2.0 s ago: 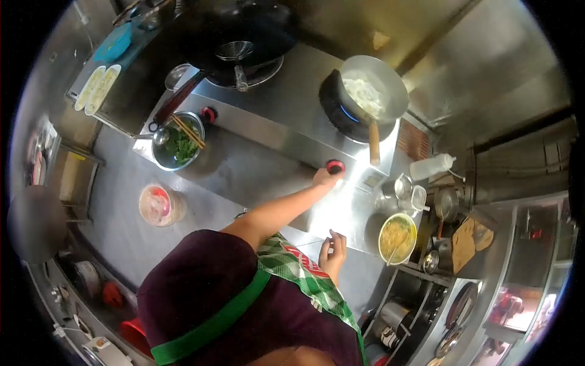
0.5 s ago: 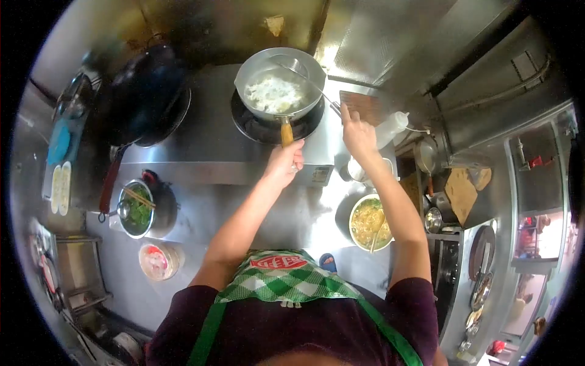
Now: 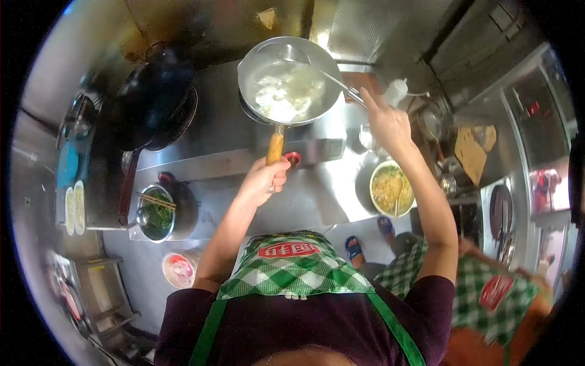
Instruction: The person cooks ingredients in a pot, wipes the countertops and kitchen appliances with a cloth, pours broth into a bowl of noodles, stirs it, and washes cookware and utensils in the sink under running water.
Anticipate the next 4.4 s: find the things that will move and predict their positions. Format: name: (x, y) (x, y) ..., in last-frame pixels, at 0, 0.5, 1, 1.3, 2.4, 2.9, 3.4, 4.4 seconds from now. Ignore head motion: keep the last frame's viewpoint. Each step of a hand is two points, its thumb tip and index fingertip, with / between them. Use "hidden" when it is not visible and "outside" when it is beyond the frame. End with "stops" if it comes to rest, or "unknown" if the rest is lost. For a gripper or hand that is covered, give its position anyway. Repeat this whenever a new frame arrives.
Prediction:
metal saucepan with wooden handle: (290, 81) (315, 144) (333, 174) (329, 181) (349, 189) (346, 191) (333, 189) (331, 189)
wire skimmer with steel handle: (303, 60) (335, 130) (337, 197) (317, 195) (367, 216) (372, 217) (405, 209) (392, 193)
left hand: (288, 164)/(285, 161) (266, 231)/(266, 228) (291, 256)/(290, 252) (294, 265)/(292, 261) (310, 268)/(308, 263) (311, 267)/(310, 263) (304, 264)/(302, 260) (301, 266)/(299, 262)
right hand: (378, 116)/(367, 93) (406, 228)/(404, 203) (389, 284)/(383, 268) (360, 280)/(356, 271) (365, 305)/(368, 287) (366, 300)/(366, 286) (383, 265)/(388, 258) (391, 273)/(402, 260)

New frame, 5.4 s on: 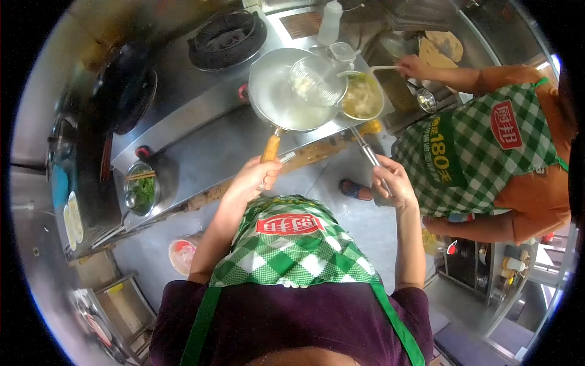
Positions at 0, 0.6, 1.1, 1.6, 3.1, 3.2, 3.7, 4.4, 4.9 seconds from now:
metal saucepan with wooden handle: (294, 90) (278, 103) (234, 148) (150, 278) (58, 257) (58, 250) (67, 235) (71, 236) (71, 234)
wire skimmer with steel handle: (320, 86) (370, 82) (224, 145) (141, 305) (48, 251) (46, 245) (53, 243) (62, 238) (62, 238)
dark steel wool scrubber: hidden hidden hidden hidden (77, 242) (77, 242) (77, 242) (79, 236) (68, 225)
left hand: (280, 164)/(278, 163) (276, 174)/(273, 172) (230, 263)/(232, 257) (181, 349)/(182, 348) (63, 273)/(65, 275) (63, 267)/(65, 269) (66, 260)/(67, 261) (63, 257)/(64, 256) (64, 256)/(65, 255)
right hand: (376, 168)/(370, 158) (388, 157)/(395, 141) (318, 205)/(312, 181) (163, 314)/(162, 302) (56, 265)/(57, 261) (55, 261)/(55, 257) (56, 254)/(59, 252) (78, 243)/(77, 242) (63, 230)/(64, 227)

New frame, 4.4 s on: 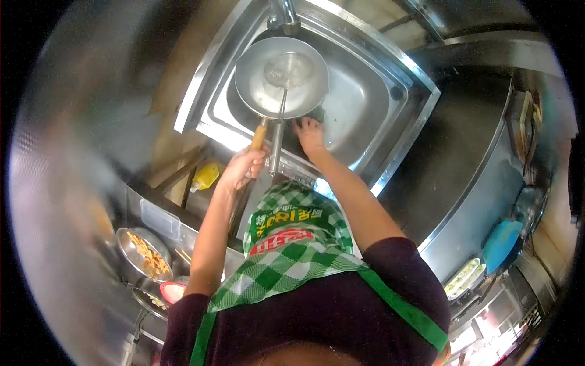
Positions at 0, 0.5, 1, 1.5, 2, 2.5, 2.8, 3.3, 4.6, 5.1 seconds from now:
metal saucepan with wooden handle: (282, 79) (288, 77) (311, 83) (315, 90) stops
wire skimmer with steel handle: (287, 77) (287, 77) (287, 77) (287, 77) (287, 77) (287, 77) (287, 77) (317, 85) (274, 73) (286, 76)
dark steel wool scrubber: (314, 115) (351, 100) (348, 96) (312, 99) stops
chrome faucet lever: hidden hidden (267, 19) (263, 19) (255, 29) stops
left hand: (264, 154)/(266, 150) (271, 155)/(273, 151) (297, 155)/(286, 156) (275, 41)/(270, 21) (271, 56)/(280, 55) (303, 63)/(307, 65) (314, 56)/(314, 57) (311, 90)/(309, 88) (293, 90)/(303, 96) (286, 113)/(291, 127)
right hand: (304, 131)/(298, 120) (355, 114)/(356, 107) (348, 110)/(354, 98) (307, 96)/(311, 88) (281, 55)/(285, 61) (289, 87)/(288, 82) (253, 105)/(279, 88) (343, 114)/(352, 111) (299, 139)/(302, 117) (271, 49)/(275, 45)

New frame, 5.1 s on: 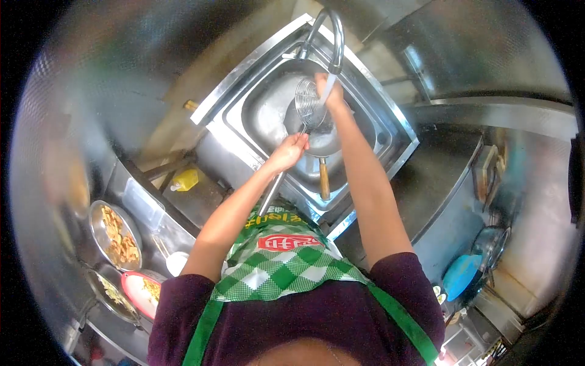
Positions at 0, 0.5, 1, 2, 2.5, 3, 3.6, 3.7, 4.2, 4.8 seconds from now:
wire skimmer with steel handle: (310, 104) (308, 91) (305, 110) (297, 99) (297, 89) (293, 91) (270, 91) (260, 78) (205, 55) (224, 59)
dark steel wool scrubber: (315, 130) (315, 130) (315, 130) hidden hidden hidden (305, 91) (293, 67) (258, 109) (226, 153)
left hand: (307, 134)/(306, 147) (300, 124)/(300, 138) (287, 145)/(282, 141) (293, 128)/(293, 132) (320, 96)/(323, 97) (301, 108)/(302, 112) (261, 137)/(264, 136) (251, 134)/(255, 133) (201, 118)/(207, 115) (218, 112)/(223, 108)
right hand: (308, 78)/(309, 76) (323, 77)/(311, 82) (305, 85)/(316, 78) (302, 105)/(303, 106) (317, 84)/(314, 90) (310, 130)/(315, 118) (299, 97)/(301, 84) (292, 75)/(294, 58) (240, 80)/(241, 73) (238, 151)/(239, 144)

